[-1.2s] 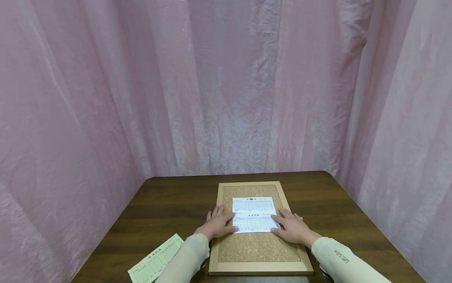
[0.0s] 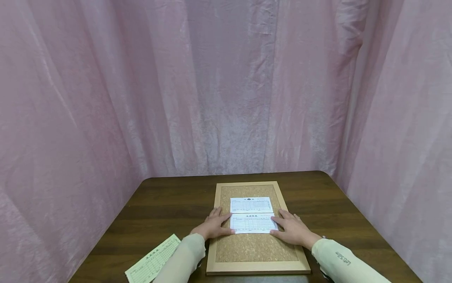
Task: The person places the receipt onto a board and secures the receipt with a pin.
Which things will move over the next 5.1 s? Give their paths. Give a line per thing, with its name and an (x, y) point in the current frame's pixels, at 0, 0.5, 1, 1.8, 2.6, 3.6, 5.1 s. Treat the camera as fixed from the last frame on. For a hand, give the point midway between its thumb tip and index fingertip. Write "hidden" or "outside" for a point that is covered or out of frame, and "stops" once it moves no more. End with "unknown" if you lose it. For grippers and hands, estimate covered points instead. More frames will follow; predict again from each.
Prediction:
right hand: (269, 223) (276, 217) (290, 201) (300, 202) (300, 208) (297, 216) (296, 216)

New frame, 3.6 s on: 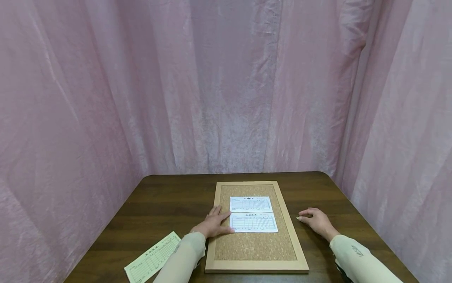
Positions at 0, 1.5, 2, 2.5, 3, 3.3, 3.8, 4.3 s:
pale green push pin: (297, 218) (297, 217) (298, 217) (300, 214) (299, 208) hidden hidden hidden
right hand: (296, 216) (295, 217) (296, 216) (297, 213) (296, 207) stops

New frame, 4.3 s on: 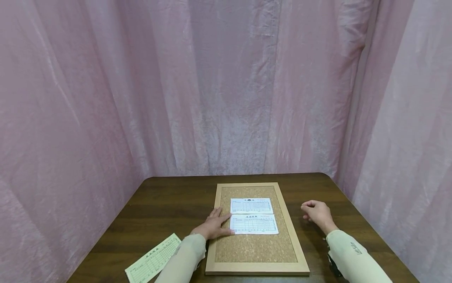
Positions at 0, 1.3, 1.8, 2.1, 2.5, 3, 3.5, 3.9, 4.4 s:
pale green push pin: hidden (300, 206) (301, 204) (302, 204) (301, 205) (301, 207) (299, 206) (296, 204) (288, 204)
right hand: (299, 207) (297, 206) (298, 206) (300, 206) (298, 208) (297, 206) (295, 204) (292, 203) (285, 202)

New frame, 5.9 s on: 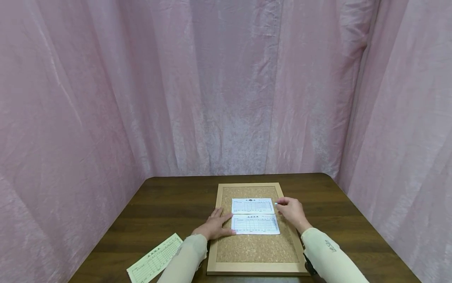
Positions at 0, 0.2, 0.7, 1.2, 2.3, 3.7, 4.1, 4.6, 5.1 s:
pale green push pin: (276, 204) (274, 205) (268, 206) (263, 207) (256, 210) (251, 214) stops
right hand: (273, 204) (271, 204) (266, 206) (260, 207) (253, 209) (249, 214) stops

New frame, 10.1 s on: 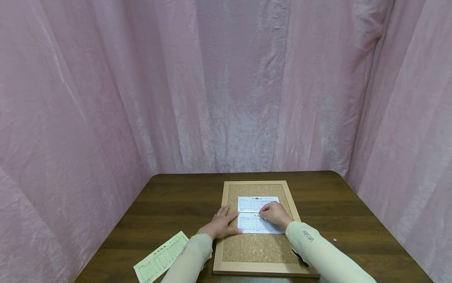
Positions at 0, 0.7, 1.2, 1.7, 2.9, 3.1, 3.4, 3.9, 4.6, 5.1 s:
right hand: (258, 214) (258, 215) (258, 214) (261, 216) (276, 229) (278, 225) (282, 218) (282, 217) (282, 220) (283, 221)

